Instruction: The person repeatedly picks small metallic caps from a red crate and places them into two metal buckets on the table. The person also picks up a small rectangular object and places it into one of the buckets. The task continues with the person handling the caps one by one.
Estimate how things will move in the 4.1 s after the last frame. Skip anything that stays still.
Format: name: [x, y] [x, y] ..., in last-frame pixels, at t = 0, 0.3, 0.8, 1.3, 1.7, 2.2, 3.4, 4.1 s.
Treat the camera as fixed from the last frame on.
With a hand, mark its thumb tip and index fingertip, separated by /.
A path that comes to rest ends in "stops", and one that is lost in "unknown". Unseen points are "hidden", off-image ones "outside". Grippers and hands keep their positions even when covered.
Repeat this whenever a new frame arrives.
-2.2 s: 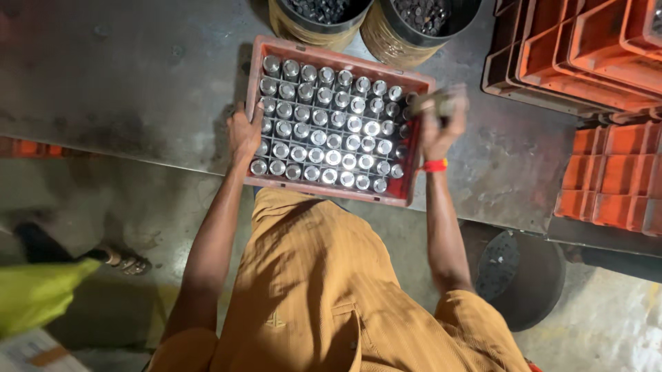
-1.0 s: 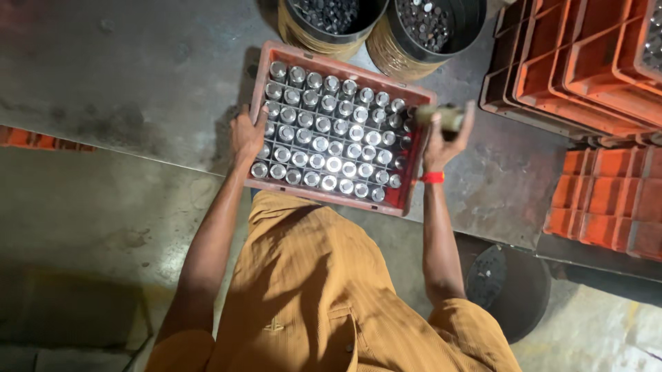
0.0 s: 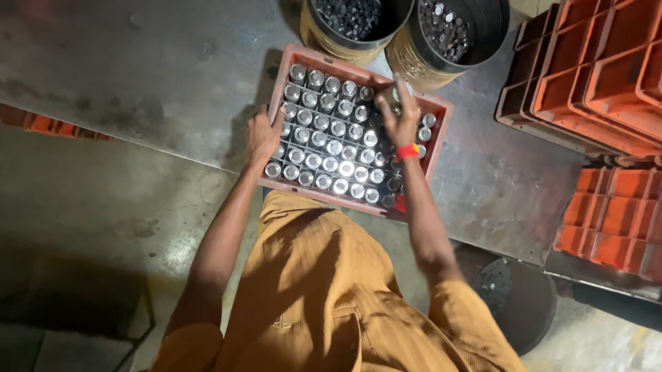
olive-brown cylindrical tapping block: [393, 98] [383, 119] [419, 121] [408, 142] [418, 157] [401, 162] [395, 194] [379, 157]
left hand: [283, 110]/[269, 111] [283, 109]/[270, 110] [284, 108]/[271, 111] [284, 108]/[270, 109] [284, 109]/[270, 111] [284, 109]/[271, 112] [283, 108]/[270, 113] [268, 135]/[254, 130]
right hand: [396, 93]/[417, 71] [385, 114]/[401, 93] [407, 122]/[438, 107] [400, 144]/[423, 126] [406, 159]/[432, 148] [394, 165]/[415, 150] [387, 198]/[404, 185] [367, 163]/[389, 147]

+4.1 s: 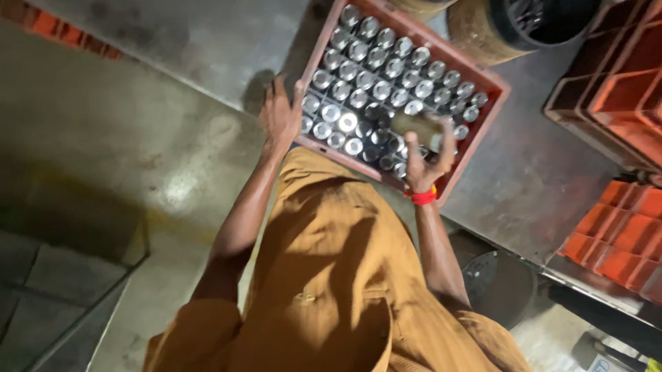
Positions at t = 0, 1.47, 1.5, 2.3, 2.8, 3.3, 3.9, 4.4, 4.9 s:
olive-brown cylindrical tapping block: [418, 130] [403, 89] [416, 88] [427, 80] [451, 53] [410, 23] [373, 46] [377, 67] [391, 92]
left hand: [299, 84]/[284, 76] [293, 85]/[282, 80] [294, 85]/[282, 80] [294, 85]/[284, 82] [294, 85]/[284, 82] [296, 86]/[286, 84] [296, 87]/[286, 85] [295, 90]/[287, 88] [302, 97]/[296, 94]
right hand: [403, 134]/[431, 121] [398, 93]/[419, 71] [406, 93]/[431, 72] [424, 75]/[454, 52] [444, 50]/[477, 28] [400, 26]/outside [370, 44]/[384, 17] [366, 73]/[391, 47] [380, 98]/[408, 83]

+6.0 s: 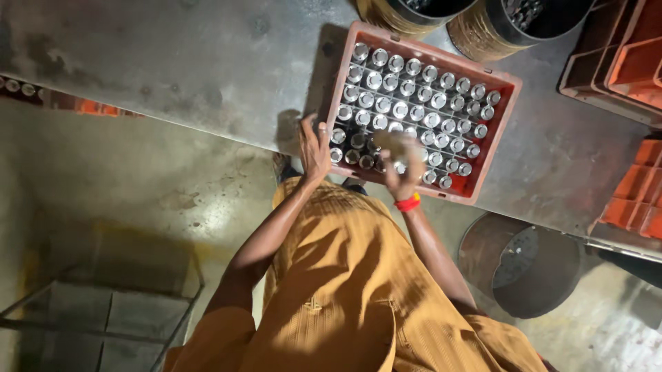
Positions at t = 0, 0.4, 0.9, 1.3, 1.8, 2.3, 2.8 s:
olive-brown cylindrical tapping block: [393, 146] [363, 156] [386, 143] [387, 148] [366, 160] [369, 126] [361, 111]
right hand: [382, 151]/[400, 134] [360, 165]/[369, 149] [370, 151]/[388, 136] [389, 151]/[409, 133] [353, 168]/[364, 152] [357, 135]/[372, 118] [358, 114]/[369, 92]

